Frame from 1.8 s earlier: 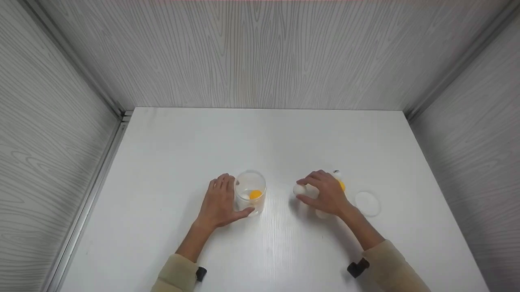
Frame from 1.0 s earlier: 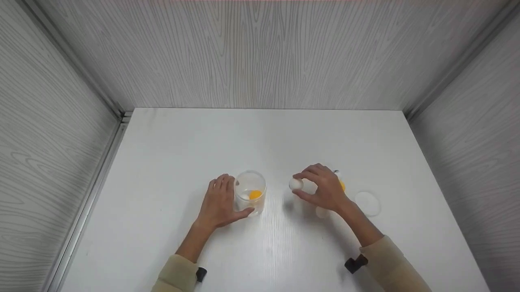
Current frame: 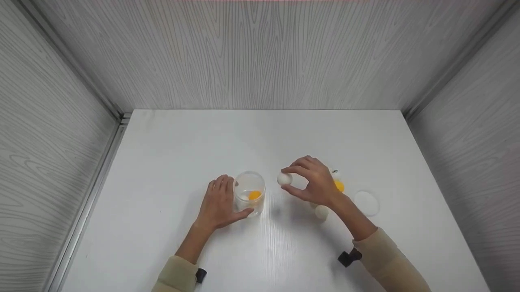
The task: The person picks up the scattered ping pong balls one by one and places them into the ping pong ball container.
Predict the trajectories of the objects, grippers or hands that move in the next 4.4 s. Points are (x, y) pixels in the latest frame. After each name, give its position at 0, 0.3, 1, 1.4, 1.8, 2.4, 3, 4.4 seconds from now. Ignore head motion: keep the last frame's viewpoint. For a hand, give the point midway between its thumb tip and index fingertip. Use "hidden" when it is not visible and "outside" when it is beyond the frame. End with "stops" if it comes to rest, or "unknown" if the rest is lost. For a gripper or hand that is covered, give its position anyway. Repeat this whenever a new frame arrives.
white ping pong ball: (284, 179) (282, 178) (272, 178) (266, 178) (260, 181) (253, 186) (252, 187) (248, 193)
right hand: (279, 175) (276, 175) (266, 175) (261, 175) (255, 178) (248, 182) (247, 184) (270, 176)

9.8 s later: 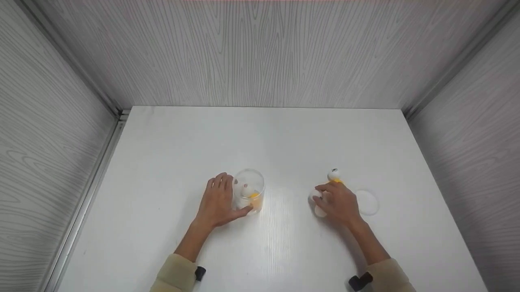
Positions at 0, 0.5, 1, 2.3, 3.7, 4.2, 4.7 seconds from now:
white ping pong ball: (315, 195) (314, 193) (313, 191) (302, 184) (281, 180) (273, 179) (266, 179)
right hand: (312, 189) (310, 187) (308, 185) (297, 178) (276, 176) (268, 175) (260, 175)

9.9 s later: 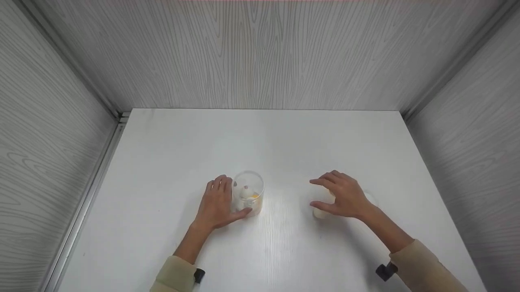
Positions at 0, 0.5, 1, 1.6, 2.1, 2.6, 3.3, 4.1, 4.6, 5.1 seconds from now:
white ping pong ball: (319, 213) (319, 213) (319, 213) (319, 213) (320, 210) (319, 210) (318, 206) (317, 203) (316, 201) (314, 199)
right hand: (307, 188) (316, 195) (317, 204) (316, 206) (316, 207) (316, 206) (315, 203) (314, 199) (313, 197) (311, 196)

